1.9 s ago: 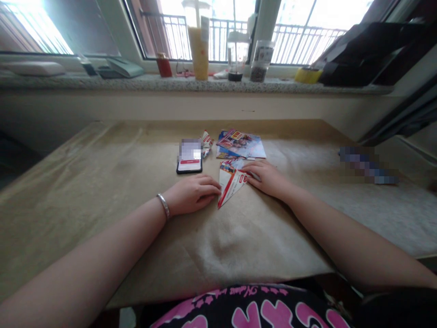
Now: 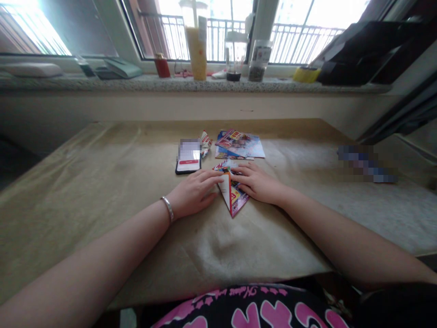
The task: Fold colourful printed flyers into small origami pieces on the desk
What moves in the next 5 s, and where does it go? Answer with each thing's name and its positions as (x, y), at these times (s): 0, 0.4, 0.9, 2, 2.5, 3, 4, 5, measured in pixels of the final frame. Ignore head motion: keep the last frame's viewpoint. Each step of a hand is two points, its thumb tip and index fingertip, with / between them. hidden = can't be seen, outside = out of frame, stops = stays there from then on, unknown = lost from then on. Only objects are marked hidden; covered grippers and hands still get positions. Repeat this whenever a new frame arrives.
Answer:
colourful folded flyer square: (232, 187) (231, 189) (228, 187) (229, 184) (227, 176) (228, 175) (229, 173) (225, 180)
left hand: (216, 194)/(225, 183) (215, 191)/(220, 169) (213, 194)/(222, 192) (200, 189)/(194, 193) (202, 188)/(197, 189) (207, 182)/(197, 188) (196, 185)/(198, 185) (204, 185)/(206, 186)
right hand: (238, 186)/(227, 179) (237, 187)/(224, 181) (238, 188)/(227, 180) (255, 186)/(247, 186) (251, 184)/(252, 186) (241, 182)/(254, 183) (250, 178)/(251, 178) (247, 187)/(238, 185)

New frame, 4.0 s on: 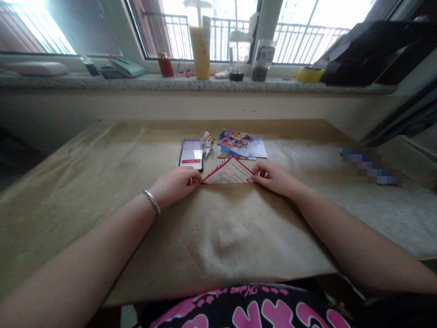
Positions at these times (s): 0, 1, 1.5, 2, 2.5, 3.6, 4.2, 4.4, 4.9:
colourful folded flyer square: (231, 172) (228, 179) (224, 180) (223, 177) stops
left hand: (198, 184)/(200, 184) (206, 184)/(208, 185) (211, 191)/(220, 186) (215, 196)/(216, 197) (219, 202)/(215, 202) (216, 184)/(209, 189) (215, 182)/(209, 184) (215, 182)/(209, 184) (214, 187)/(214, 189)
right hand: (252, 178)/(253, 178) (249, 186)/(240, 184) (242, 192)/(235, 190) (241, 192)/(236, 192) (238, 190)/(236, 190) (238, 188)/(233, 187) (238, 186)/(231, 185) stops

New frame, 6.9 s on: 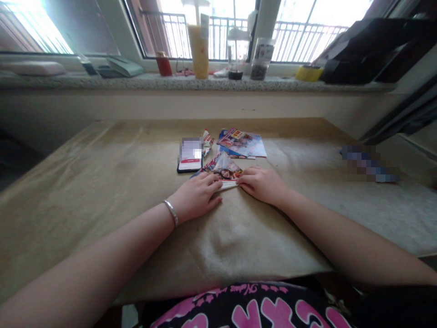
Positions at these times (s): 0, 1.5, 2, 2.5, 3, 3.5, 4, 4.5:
right hand: (240, 184)/(238, 186) (241, 184)/(238, 186) (240, 186)/(234, 188) (239, 189)/(233, 189) (246, 186)/(243, 189) (255, 183)/(251, 186) (261, 182)/(257, 185) (263, 178)/(261, 180)

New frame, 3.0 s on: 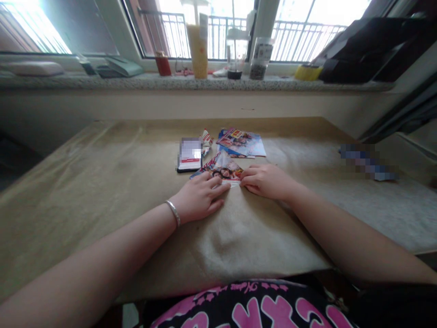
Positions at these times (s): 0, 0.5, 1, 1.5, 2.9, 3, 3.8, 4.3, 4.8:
left hand: (225, 202)/(231, 187) (225, 202)/(231, 186) (225, 202)/(231, 187) (225, 202)/(231, 186) (224, 199)/(230, 190) (223, 197)/(229, 191) (207, 196)/(217, 198) (206, 197)/(210, 200) (203, 198)/(208, 201)
right hand: (246, 185)/(242, 187) (254, 182)/(251, 185) (260, 180)/(256, 184) (262, 177)/(261, 179) (241, 187)/(237, 190) (240, 187)/(237, 190) (241, 187)/(237, 189) stops

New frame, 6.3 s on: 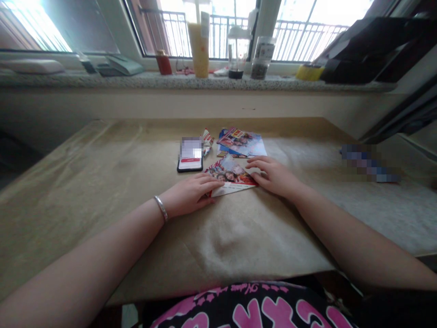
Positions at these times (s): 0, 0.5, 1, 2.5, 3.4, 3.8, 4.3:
colourful folded flyer square: (229, 176) (233, 177) (238, 180) (239, 171) (231, 171) (233, 172) (235, 173)
left hand: (215, 198)/(226, 188) (214, 194)/(225, 197) (218, 198)/(226, 198) (213, 187)/(221, 176) (216, 194)/(223, 181) stops
right hand: (254, 175)/(246, 170) (250, 176)/(240, 166) (255, 167)/(257, 166) (256, 169)/(259, 163) (248, 178)/(240, 175) (246, 188)/(239, 188) (246, 186)/(245, 188)

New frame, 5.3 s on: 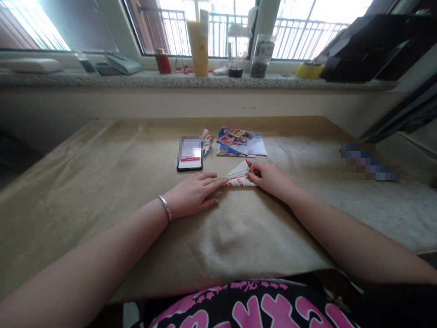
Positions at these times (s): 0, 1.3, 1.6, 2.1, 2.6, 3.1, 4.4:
left hand: (218, 201)/(228, 181) (220, 205)/(233, 187) (219, 204)/(232, 187) (220, 200)/(231, 190) (219, 196)/(229, 192) stops
right hand: (248, 175)/(251, 179) (238, 180)/(237, 180) (235, 181)/(237, 182) (235, 179)/(238, 180) (235, 181)/(239, 180) stops

